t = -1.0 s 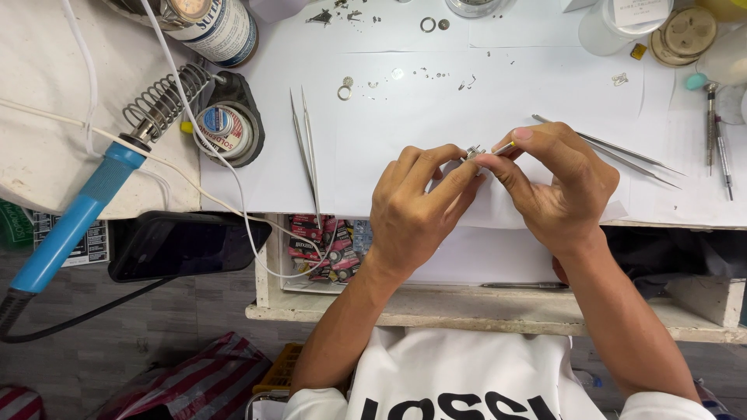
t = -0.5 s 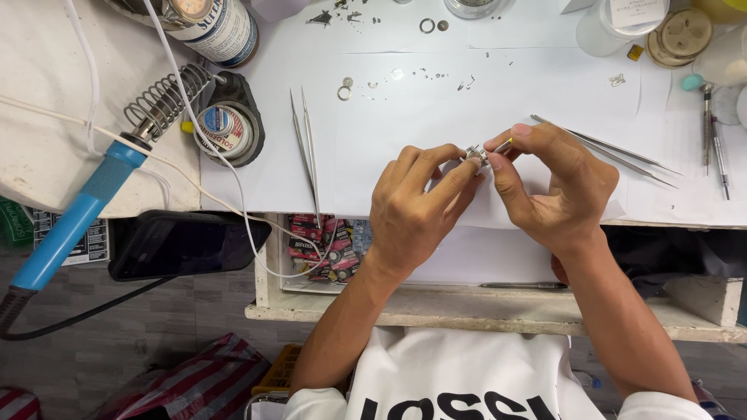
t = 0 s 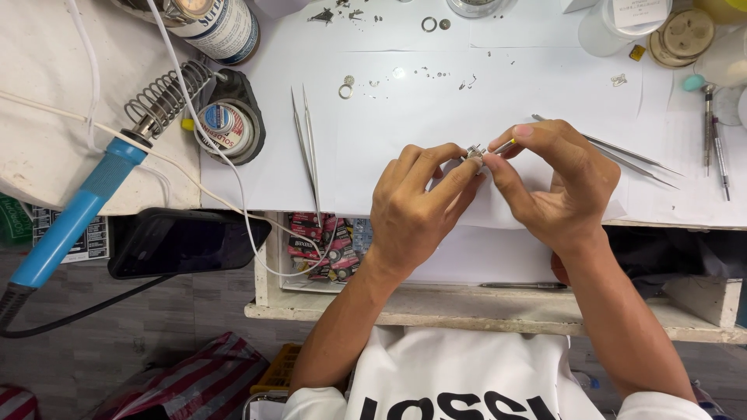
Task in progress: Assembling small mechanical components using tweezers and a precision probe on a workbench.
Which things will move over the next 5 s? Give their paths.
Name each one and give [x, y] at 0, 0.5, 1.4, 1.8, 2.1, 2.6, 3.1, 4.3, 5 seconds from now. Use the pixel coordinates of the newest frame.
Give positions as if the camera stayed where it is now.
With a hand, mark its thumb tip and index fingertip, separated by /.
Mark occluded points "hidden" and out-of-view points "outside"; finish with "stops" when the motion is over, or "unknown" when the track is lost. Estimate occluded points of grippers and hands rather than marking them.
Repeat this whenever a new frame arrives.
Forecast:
right hand: [491, 148]/[520, 136] [495, 155]/[521, 135] [493, 150]/[526, 139] [509, 145]/[541, 120] [507, 145]/[537, 122] [505, 145]/[532, 123] [490, 154]/[524, 142] [492, 149]/[519, 131] [498, 150]/[518, 138]

